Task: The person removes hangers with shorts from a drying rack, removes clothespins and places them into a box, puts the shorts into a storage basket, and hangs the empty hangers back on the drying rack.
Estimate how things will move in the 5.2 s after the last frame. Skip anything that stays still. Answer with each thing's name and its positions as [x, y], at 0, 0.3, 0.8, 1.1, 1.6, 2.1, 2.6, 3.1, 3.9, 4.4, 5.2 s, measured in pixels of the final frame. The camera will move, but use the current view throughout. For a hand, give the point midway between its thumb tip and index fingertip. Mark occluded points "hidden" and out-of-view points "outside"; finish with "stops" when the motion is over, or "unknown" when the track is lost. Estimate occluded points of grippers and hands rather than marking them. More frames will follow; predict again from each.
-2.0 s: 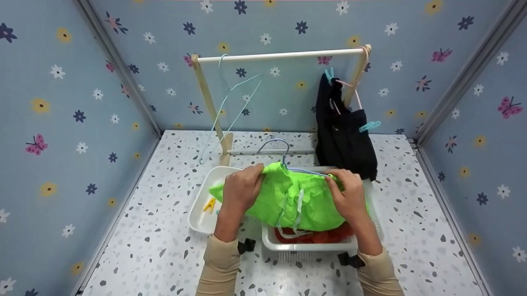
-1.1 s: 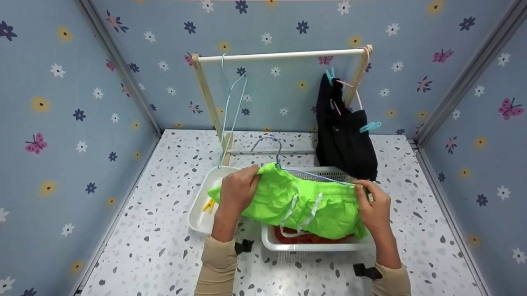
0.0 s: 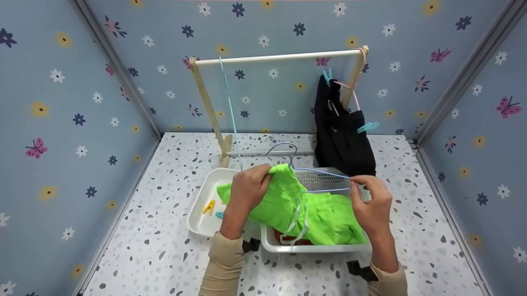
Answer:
neon green shorts: [298, 210] [301, 213] [316, 206] [324, 201] [326, 202] [321, 207] [325, 211] [324, 210] [311, 213] stops
periwinkle blue hanger: [294, 173] [302, 174] [331, 178] [349, 183] [366, 185] [364, 187] [364, 189] [371, 189] [366, 192] [355, 192] [337, 188]
left hand: [262, 170] [271, 170] [297, 166] [317, 167] [332, 169] [299, 172] [289, 173] [283, 181] [273, 182] [265, 177] [207, 131]
right hand: [345, 178] [331, 173] [332, 170] [345, 169] [363, 170] [360, 170] [363, 173] [372, 174] [366, 178] [359, 184] [330, 188]

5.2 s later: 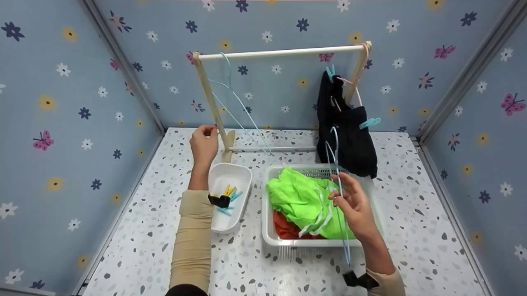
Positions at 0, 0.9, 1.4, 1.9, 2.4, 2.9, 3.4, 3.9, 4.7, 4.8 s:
periwinkle blue hanger: [338, 183] [315, 167] [305, 147] [281, 123] [265, 107] [258, 100] [254, 105] stops
left hand: [210, 125] [197, 78] stops
right hand: [331, 182] [313, 169] [305, 154] [284, 129] [265, 109] [257, 100] [252, 105] [265, 103] [318, 107] [327, 110]

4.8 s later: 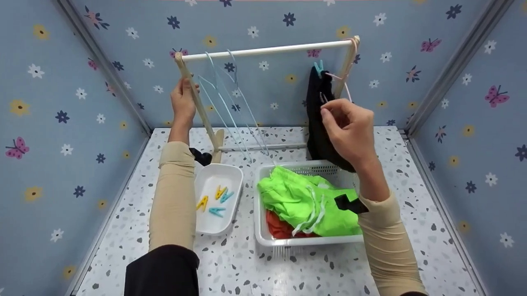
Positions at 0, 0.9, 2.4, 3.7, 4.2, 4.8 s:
black shorts: [322, 136] [322, 136] [325, 128] [337, 158] [338, 173] [339, 185]
pink hanger: [339, 84] [339, 84] [335, 86] [349, 112] [358, 133] [361, 150]
teal clothespin: [319, 68] [319, 68] [311, 70] [289, 96] [285, 120] [280, 147]
teal clothespin: [362, 119] [362, 119] [359, 114] [405, 143] [417, 163] [421, 175]
left hand: [184, 74] [184, 73] [183, 74] [174, 109] [185, 164] [208, 195]
right hand: [316, 108] [359, 103] [349, 118] [390, 146] [398, 158] [398, 167]

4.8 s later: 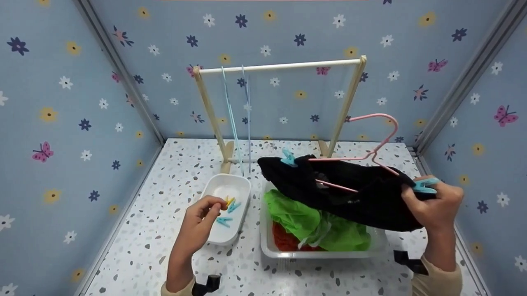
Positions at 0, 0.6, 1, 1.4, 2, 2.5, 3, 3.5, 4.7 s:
black shorts: [346, 193] [334, 202] [329, 207] [328, 213] [327, 217] [326, 219] stops
pink hanger: [368, 163] [353, 170] [342, 175] [332, 181] [327, 186] [321, 189] stops
teal clothespin: [289, 158] [280, 173] [276, 181] [273, 187] [273, 193] [274, 201] [274, 204] [272, 203] [227, 194]
teal clothespin: [425, 187] [407, 180] [396, 182] [387, 185] [380, 190] [373, 189] stops
left hand: [218, 202] [229, 195] [243, 185] [258, 182] [266, 186] [266, 196] [266, 200] [261, 201] [226, 189]
right hand: [405, 182] [388, 181] [379, 184] [373, 186] [370, 193] [367, 194] stops

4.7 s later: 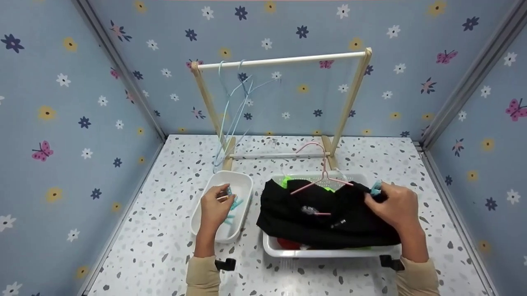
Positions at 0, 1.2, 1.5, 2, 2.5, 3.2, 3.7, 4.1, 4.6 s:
black shorts: [326, 217] [327, 218] [327, 218] [327, 218] [330, 218] [353, 214] [356, 211] [347, 213] [335, 215]
pink hanger: [324, 187] [325, 187] [325, 187] [325, 187] [328, 183] [336, 180] [326, 180] [304, 197] [291, 199]
teal clothespin: [376, 188] [377, 191] [376, 191] [377, 190] [378, 185] [396, 175] [378, 167] [354, 181] [328, 181]
left hand: [227, 187] [215, 186] [219, 186] [224, 186] [228, 189] [230, 192] [234, 190] [241, 184] [239, 177]
right hand: [368, 193] [369, 194] [369, 194] [369, 195] [374, 190] [400, 179] [400, 166] [384, 166] [354, 169]

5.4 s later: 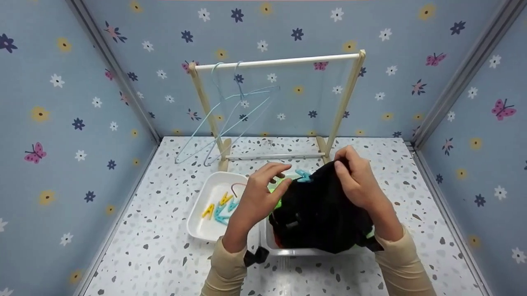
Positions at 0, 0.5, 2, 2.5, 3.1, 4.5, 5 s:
black shorts: [321, 210] [320, 210] [320, 209] [322, 209] [326, 209] [331, 212] [332, 212]
pink hanger: [274, 210] [272, 208] [275, 205] [276, 204] [279, 198] [289, 192] [289, 192]
teal clothespin: [303, 176] [301, 176] [294, 177] [287, 178] [277, 183] [222, 195] [227, 204]
left hand: [286, 169] [294, 174] [284, 171] [281, 175] [275, 181] [223, 188] [212, 185]
right hand: [330, 158] [326, 157] [335, 156] [339, 156] [344, 157] [353, 158] [355, 159]

